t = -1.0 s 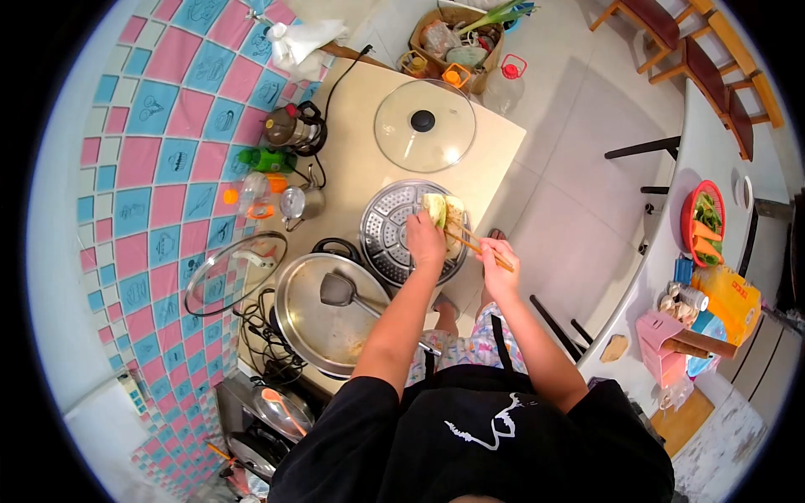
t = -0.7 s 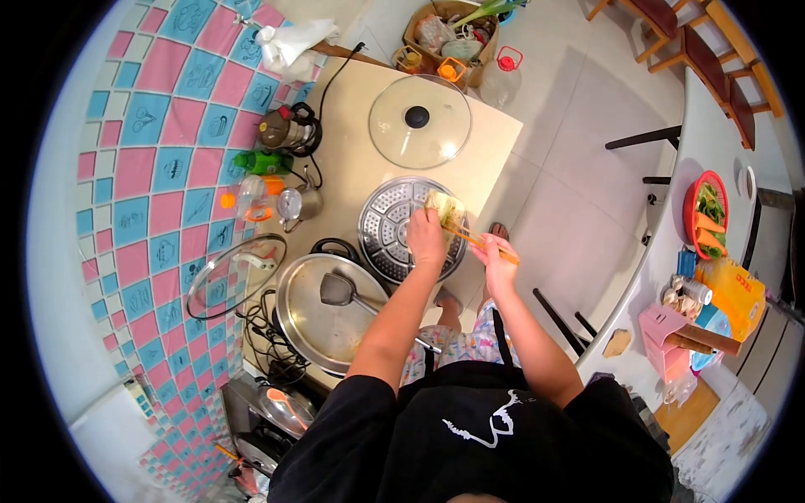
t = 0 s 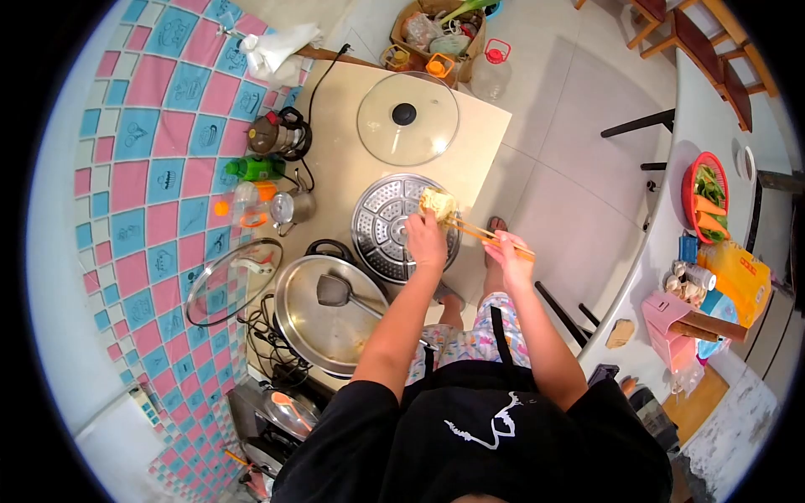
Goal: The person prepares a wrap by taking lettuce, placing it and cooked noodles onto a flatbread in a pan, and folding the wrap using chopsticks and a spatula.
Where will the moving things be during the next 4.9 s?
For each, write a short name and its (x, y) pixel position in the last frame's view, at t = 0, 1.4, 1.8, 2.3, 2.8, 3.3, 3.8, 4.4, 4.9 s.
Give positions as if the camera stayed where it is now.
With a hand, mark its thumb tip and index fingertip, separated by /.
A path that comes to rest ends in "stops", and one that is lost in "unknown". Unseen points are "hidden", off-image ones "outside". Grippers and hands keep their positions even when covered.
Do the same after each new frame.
pair of wooden chopsticks: (493, 238) (491, 232) (493, 230) (490, 231) (469, 232) (486, 233) (483, 235) (463, 248) (438, 253)
flatbread wrap with lettuce and noodles: (438, 210) (432, 224) (433, 222) (436, 213) (431, 210) (435, 211) (432, 211) (424, 222) (416, 220)
left hand: (435, 226)/(431, 212) (414, 245)/(412, 243) (408, 256)/(413, 256) (430, 244)/(422, 237) (428, 237)/(414, 227) (436, 232)/(420, 221) (439, 231)/(416, 204) (402, 226)/(390, 212) (377, 224)/(375, 215)
right hand: (504, 235)/(499, 232) (512, 230)/(502, 232) (513, 229)/(506, 230) (511, 229)/(503, 231) (486, 226)/(478, 227) (506, 228)/(499, 230) (504, 232)/(494, 233) (462, 239)/(457, 239) (438, 246)/(436, 247)

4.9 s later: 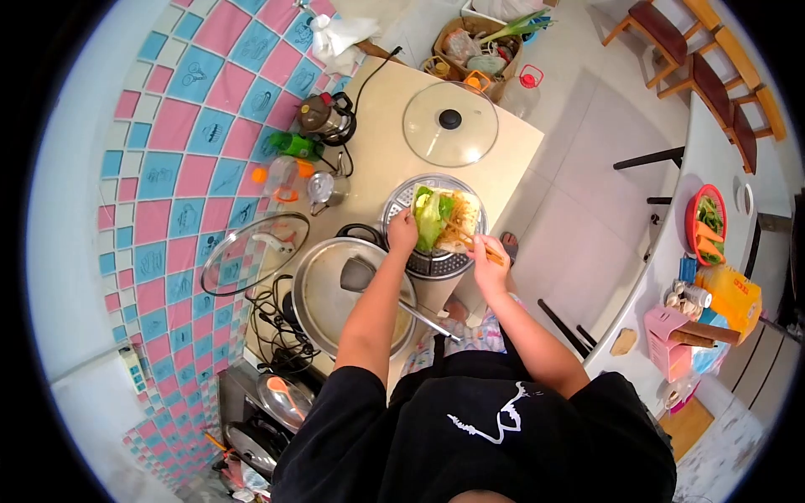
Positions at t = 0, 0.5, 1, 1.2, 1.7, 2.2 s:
pair of wooden chopsticks: (475, 245) (464, 237) (476, 246) (476, 252) (444, 281) (322, 408)
left hand: (411, 216)/(410, 209) (413, 224)/(407, 214) (408, 233)/(403, 225) (397, 258)/(394, 256) (361, 292)/(361, 291) (319, 427)/(320, 423)
right hand: (477, 239)/(474, 240) (467, 233)/(464, 234) (484, 242)/(478, 241) (485, 246)/(478, 248) (456, 278)/(449, 277) (326, 404)/(326, 404)

